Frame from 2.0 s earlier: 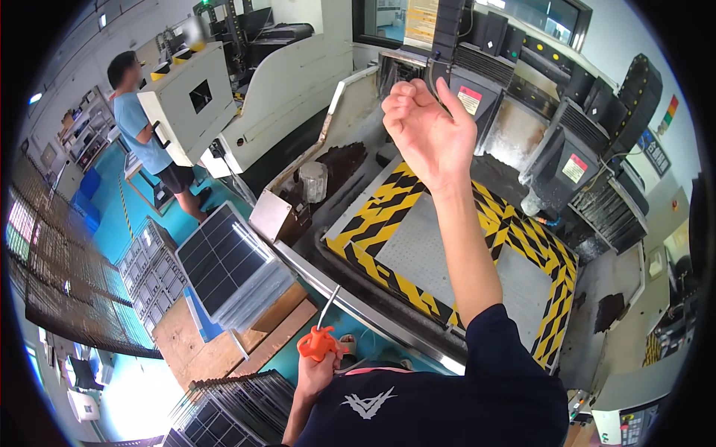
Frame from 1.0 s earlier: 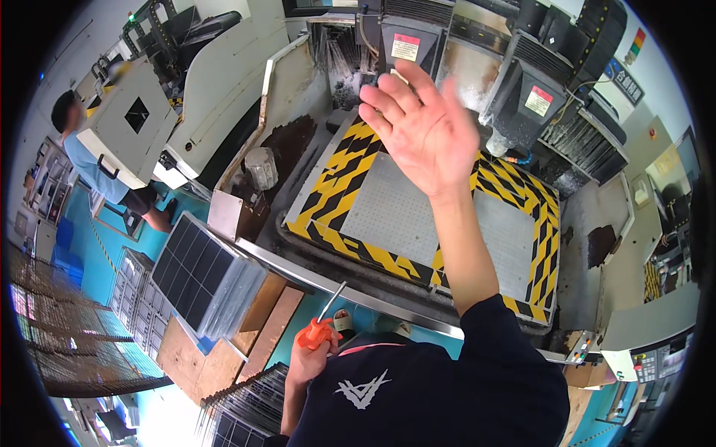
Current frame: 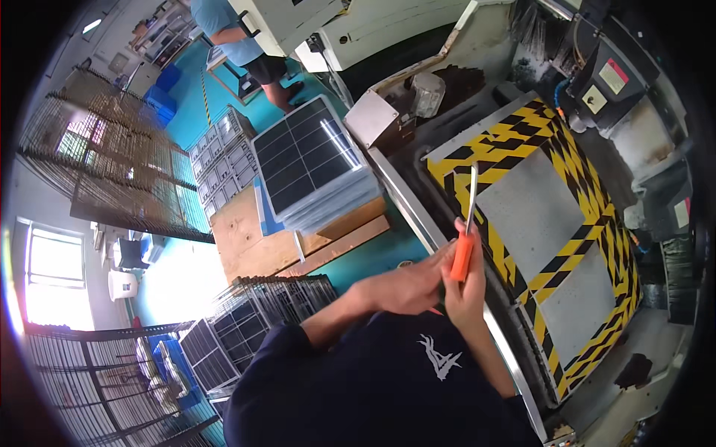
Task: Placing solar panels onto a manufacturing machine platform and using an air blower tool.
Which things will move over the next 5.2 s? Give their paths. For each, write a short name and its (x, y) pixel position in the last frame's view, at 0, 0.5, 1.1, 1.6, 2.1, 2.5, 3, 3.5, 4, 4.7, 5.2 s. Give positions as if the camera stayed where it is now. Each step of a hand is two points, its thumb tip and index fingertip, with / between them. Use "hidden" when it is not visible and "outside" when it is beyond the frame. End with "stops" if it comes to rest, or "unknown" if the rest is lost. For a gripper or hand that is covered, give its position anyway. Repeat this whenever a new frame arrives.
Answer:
orange air blow gun: (462, 255) (389, 228) (387, 227) (404, 231) (544, 397) (529, 405) stops
black eight-cell solar panel: (304, 156) (304, 156) (305, 166) (305, 167) (297, 157) (260, 89) (364, 123) (514, 201) (576, 303) (570, 310) (573, 305)
left hand: (432, 291)/(461, 242) (303, 142)/(300, 134) (270, 147)/(250, 148) (267, 147)/(248, 150) (241, 124)/(248, 127) (178, 74)/(187, 69) (246, 48)/(266, 45) (383, 105)/(398, 100) (315, 109)/(331, 104) (297, 136)/(313, 131) (238, 161)/(250, 154)
right hand: (438, 267)/(464, 226) (386, 236)/(403, 238) (381, 235)/(393, 247) (399, 244)/(410, 243) (552, 381)/(564, 389) (593, 341)/(608, 360) (471, 196)/(499, 168) (564, 255)/(555, 257) (580, 343)/(572, 343) (582, 344)/(577, 351) (580, 344)/(586, 357)

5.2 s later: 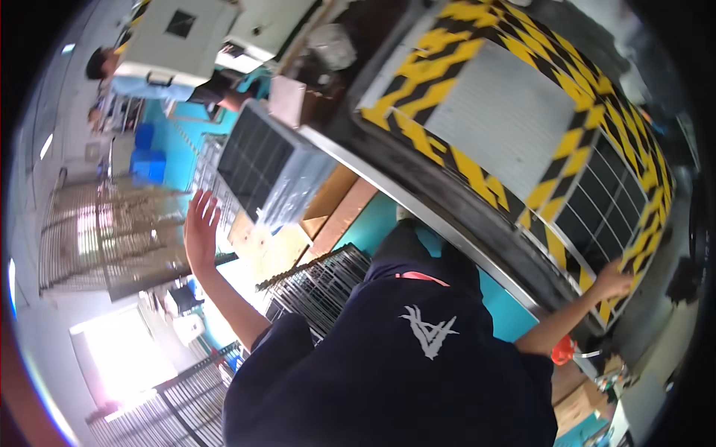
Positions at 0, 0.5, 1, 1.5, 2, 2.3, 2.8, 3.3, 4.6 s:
black eight-cell solar panel: (253, 162) (253, 162) (254, 167) (253, 165) (237, 165) (225, 164) (352, 137) (506, 120) (517, 141)
left hand: (193, 204)/(203, 191) (227, 173)/(220, 175) (234, 174)/(221, 175) (234, 172)/(221, 181) (201, 167)/(208, 164) (171, 177)/(176, 170) (275, 81)/(290, 81) (448, 97)/(452, 78) (447, 110)/(462, 89)
right hand: (618, 254)/(628, 269) (527, 216)/(556, 218) (540, 222)/(564, 225) (544, 224)/(564, 224) (548, 226)/(566, 225) (542, 229)/(557, 229) (433, 157)/(432, 150) (556, 156)/(556, 153) (537, 174)/(559, 170)

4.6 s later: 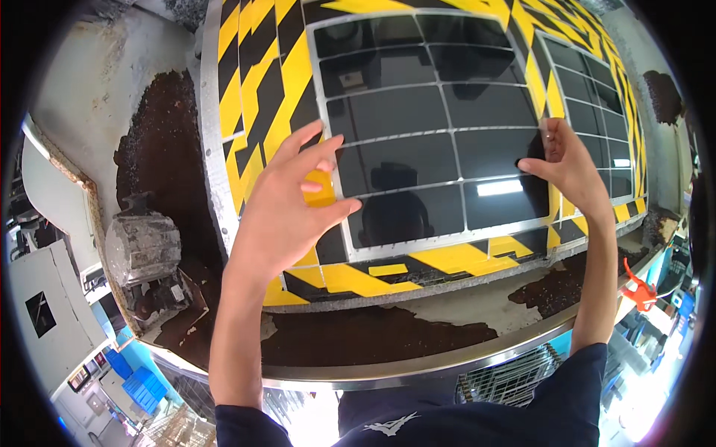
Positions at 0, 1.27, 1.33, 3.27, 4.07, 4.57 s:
black eight-cell solar panel: (450, 130) (459, 132) (459, 133) (443, 166) (408, 191) (462, 153)
left hand: (353, 205)/(341, 144) (329, 222)/(343, 150) (329, 224)/(343, 153) (321, 241)/(333, 177) (323, 243)/(331, 178) (326, 245)/(332, 178)
right hand: (522, 164)/(536, 131) (530, 156)/(548, 120) (531, 156)/(550, 120) (521, 153)/(548, 135) unknown

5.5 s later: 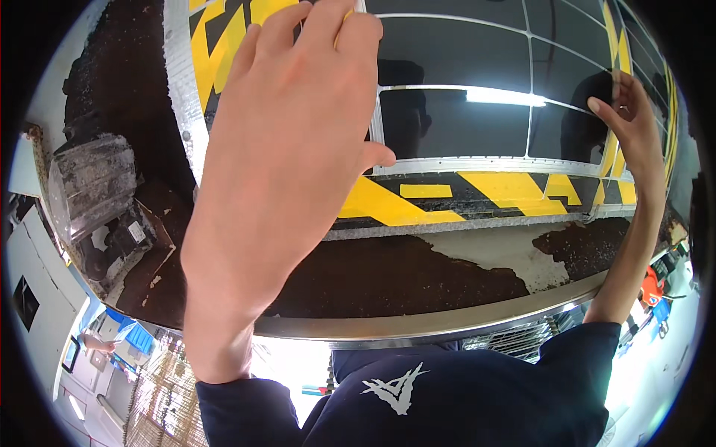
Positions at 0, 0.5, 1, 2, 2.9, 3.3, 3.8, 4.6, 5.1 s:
black eight-cell solar panel: (528, 45) (524, 36) (521, 25) (522, 22) (515, 37) (526, 40) stops
left hand: (347, 142)/(360, 39) (365, 155)/(369, 27) (377, 156)/(377, 37) (379, 156)/(374, 42) (312, 148)/(351, 23) (304, 150)/(337, 25) (299, 141)/(335, 25) (300, 135)/(334, 26) (308, 143)/(335, 27)
right hand: (588, 99)/(607, 75) (584, 120)/(616, 52) (582, 131)/(600, 55) (584, 136)/(601, 58) (594, 122)/(608, 60) (612, 133)/(627, 81) (621, 147)/(624, 99) (625, 145)/(634, 107) (621, 144)/(627, 99)

